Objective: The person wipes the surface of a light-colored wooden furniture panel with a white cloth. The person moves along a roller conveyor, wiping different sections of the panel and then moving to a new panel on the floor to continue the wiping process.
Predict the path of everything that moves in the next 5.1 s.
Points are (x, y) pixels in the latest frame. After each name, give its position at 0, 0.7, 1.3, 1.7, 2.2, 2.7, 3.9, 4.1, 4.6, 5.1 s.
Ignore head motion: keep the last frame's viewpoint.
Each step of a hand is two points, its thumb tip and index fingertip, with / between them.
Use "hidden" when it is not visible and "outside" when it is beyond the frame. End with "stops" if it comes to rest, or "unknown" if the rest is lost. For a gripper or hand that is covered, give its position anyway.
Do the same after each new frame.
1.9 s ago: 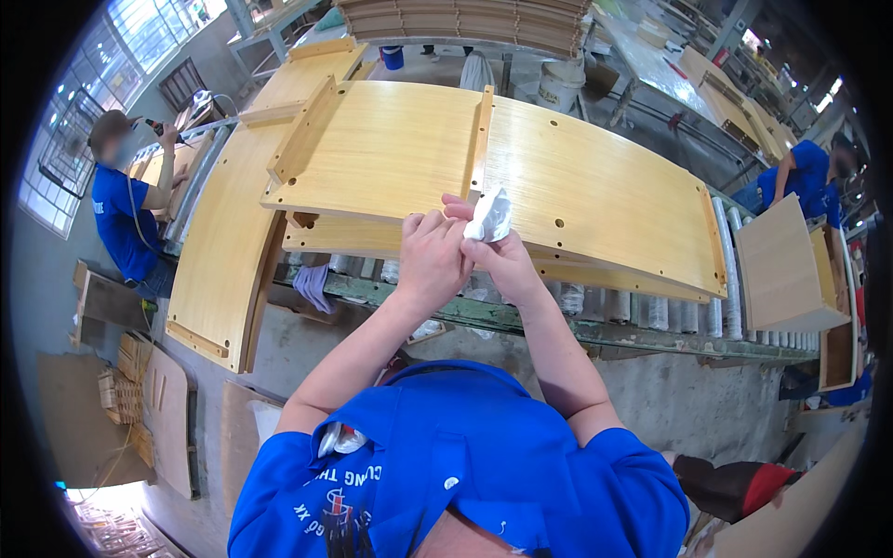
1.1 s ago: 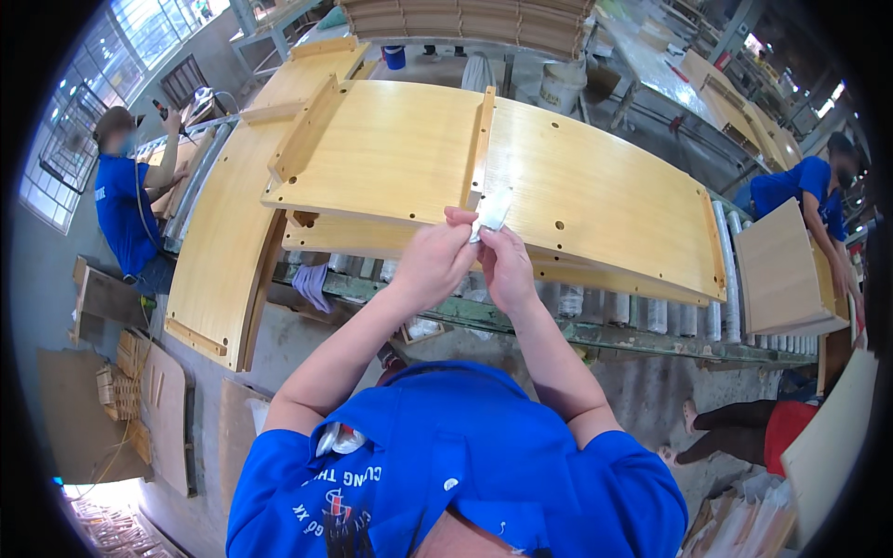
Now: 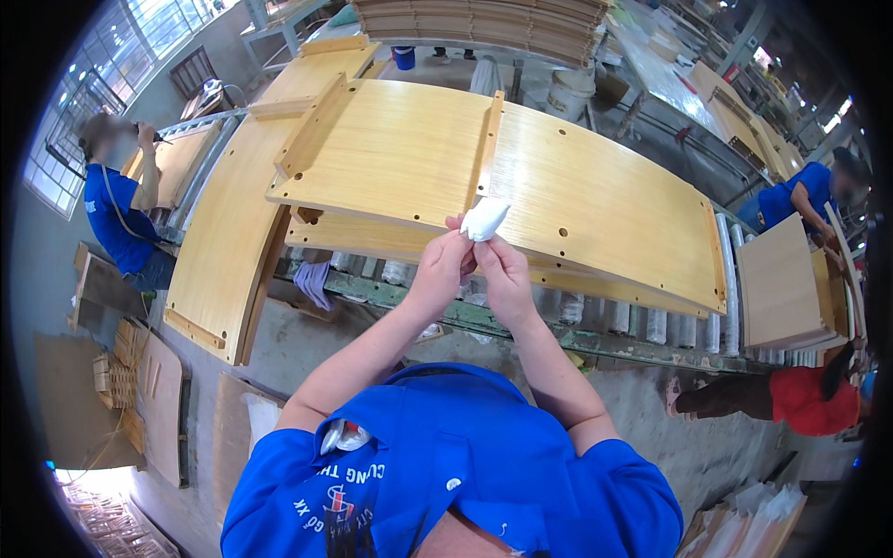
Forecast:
small white cloth-like pouch: (484, 219) (430, 226) (344, 190) (338, 182) (335, 177) (306, 186) (305, 191) (304, 191) (347, 200) (438, 220)
left hand: (463, 230)/(481, 247) (423, 262)/(432, 280) (370, 241)/(367, 237) (379, 236)/(384, 219) (377, 236)/(382, 221) (377, 240)/(382, 231) (379, 241)/(382, 226) (379, 242)/(382, 227) (383, 243)/(386, 229) (379, 238)/(379, 226)
right hand: (480, 241)/(461, 221) (449, 233)/(445, 227) (357, 184)/(349, 178) (341, 187)/(337, 179) (338, 177)/(337, 163) (310, 185)/(310, 180) (311, 189)/(311, 183) (311, 189)/(311, 184) (354, 200)/(356, 193) (445, 221)/(450, 217)

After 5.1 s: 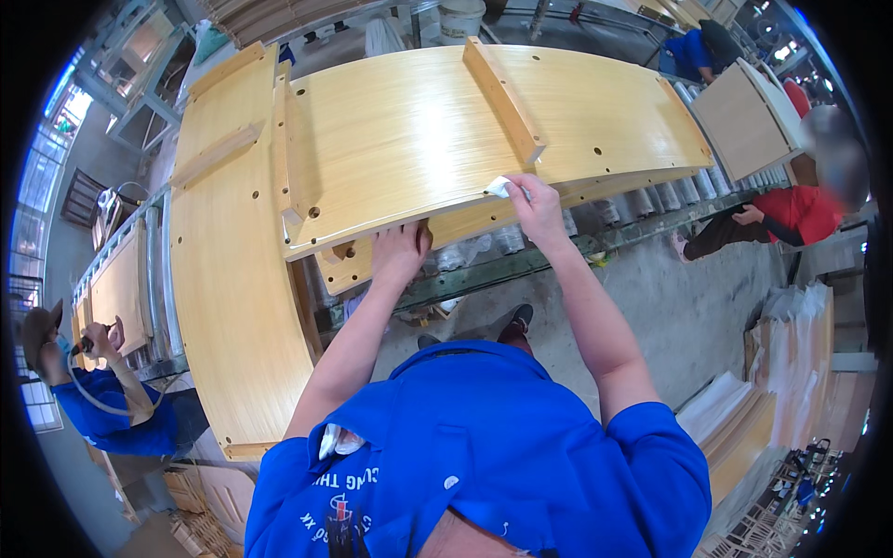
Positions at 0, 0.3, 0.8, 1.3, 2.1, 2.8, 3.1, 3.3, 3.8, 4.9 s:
small white cloth-like pouch: (498, 187) (497, 186) (545, 178) (612, 172) (638, 168) (674, 166) (674, 165) (683, 165) (706, 165) (721, 168)
left hand: (425, 234)/(416, 221) (422, 234)/(411, 219) (416, 229)/(403, 219) (408, 230)/(394, 216) (548, 221)/(547, 195) (533, 219)/(537, 193) (530, 219)/(531, 193) (528, 220)/(527, 194) (523, 221)/(522, 196) (526, 219)/(519, 193)
right hand: (509, 185)/(507, 179) (508, 183)/(505, 180) (556, 176)/(553, 173) (622, 171)/(619, 169) (647, 168)/(644, 166) (681, 165)/(679, 165) (682, 165)/(679, 166) (689, 165)/(687, 165) (711, 163)/(709, 165) (726, 165)/(723, 167)

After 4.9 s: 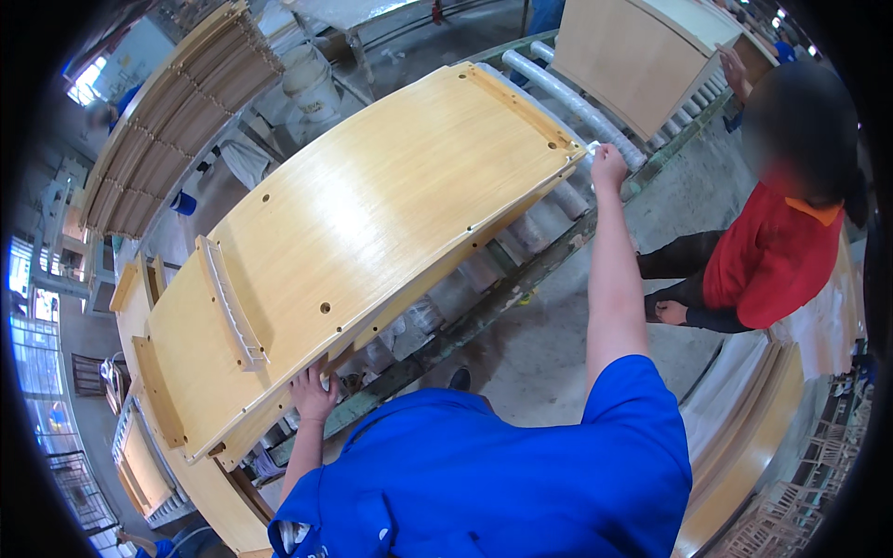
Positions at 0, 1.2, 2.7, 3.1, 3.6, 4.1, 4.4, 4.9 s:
small white cloth-like pouch: (593, 149) (536, 327) (522, 180) (556, 158) (568, 151) (583, 153) (511, 252) (429, 306)
left hand: (332, 375)/(314, 355) (340, 376)/(327, 357) (342, 353)/(319, 335) (340, 352)/(320, 337) (339, 353)/(318, 339) (342, 350)/(319, 334) (397, 355)/(382, 331) (434, 300)/(443, 295)
right hand: (598, 142)/(599, 145) (540, 312)/(534, 302) (526, 179)/(522, 170) (559, 156)/(556, 148) (571, 149)/(569, 142) (586, 152)/(582, 147) (513, 233)/(501, 238) (462, 270)/(448, 251)

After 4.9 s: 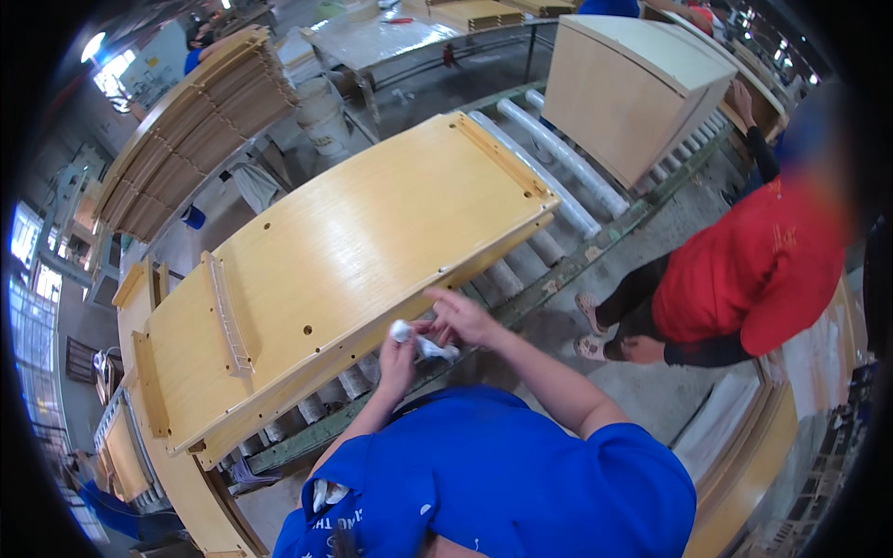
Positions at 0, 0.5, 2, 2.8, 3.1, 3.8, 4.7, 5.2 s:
small white cloth-like pouch: (406, 335) (348, 376) (323, 405) (318, 430) (300, 448) (271, 473) (270, 484) (270, 488)
left hand: (411, 330)/(421, 326) (356, 369)/(364, 371) (330, 404)/(338, 407) (324, 430)/(331, 430) (302, 448)/(305, 446) (268, 466)/(267, 469) (267, 477)/(269, 477) (267, 479)/(269, 481)
right hand: (441, 305)/(432, 287) (560, 241)/(550, 209) (477, 284)/(475, 252) (407, 388)/(393, 373) (380, 411)/(372, 402) (362, 460)/(357, 458) (276, 485)/(279, 486) (277, 490)/(275, 482)

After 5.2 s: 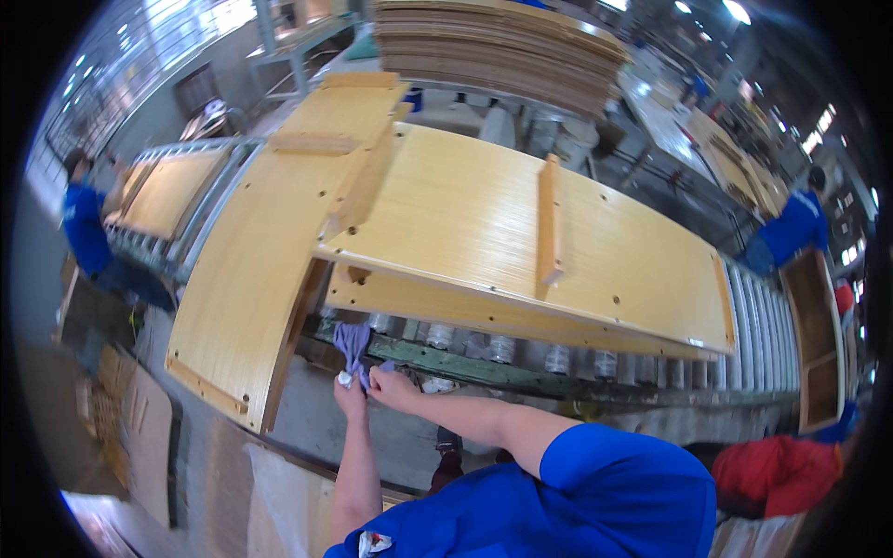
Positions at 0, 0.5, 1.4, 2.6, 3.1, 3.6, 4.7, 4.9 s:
small white cloth-like pouch: (345, 378) (338, 393) (292, 280) (305, 285) (302, 279) (296, 278) hidden hidden
light wooden panel with cleats: (550, 234) (550, 234) (544, 234) (704, 302) (718, 287) (715, 293) (745, 318) (756, 321)
left hand: (354, 368)/(350, 371) (349, 385)/(346, 387) (316, 270)/(305, 278) (327, 266)/(312, 282) (315, 263)/(299, 278) (315, 264)/(310, 278) (367, 231)/(352, 241) (362, 234)/(345, 244)
right hand: (369, 389)/(374, 380) (519, 390)/(518, 381) (549, 229)/(565, 201) (728, 302)/(743, 292) (675, 259)/(681, 244) (656, 255)/(659, 251) (722, 301)/(732, 298) (741, 309)/(756, 309)

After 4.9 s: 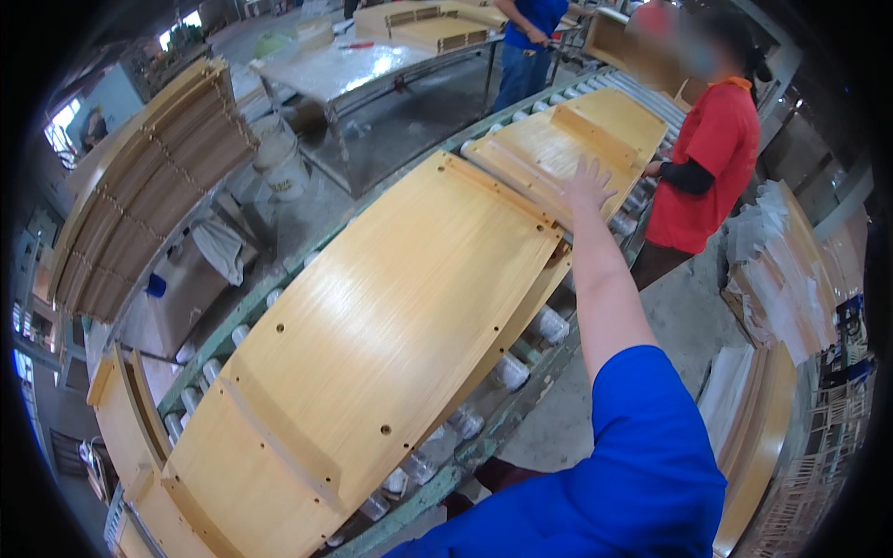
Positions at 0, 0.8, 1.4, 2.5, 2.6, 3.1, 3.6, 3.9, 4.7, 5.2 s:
small white cloth-like pouch: hidden outside outside (280, 543) (349, 504) (567, 402) (583, 378) (585, 377) (676, 408) (760, 425)
light wooden panel with cleats: (289, 431) (287, 433) (278, 446) (294, 450) stops
left hand: (221, 534)/(225, 544) outside outside (297, 548)/(291, 541) (358, 515)/(352, 502) (568, 426)/(563, 414) (573, 401)/(572, 391) (558, 409)/(557, 398) (656, 431)/(652, 432) (749, 435)/(743, 438)
right hand: (561, 175)/(579, 154) (491, 334)/(481, 342) (450, 366)/(441, 371) (442, 457)/(438, 457) (445, 472)/(433, 462) (577, 404)/(561, 405) (589, 393)/(574, 388) (597, 399)/(581, 394) (677, 424)/(666, 416) (756, 435)/(753, 424)

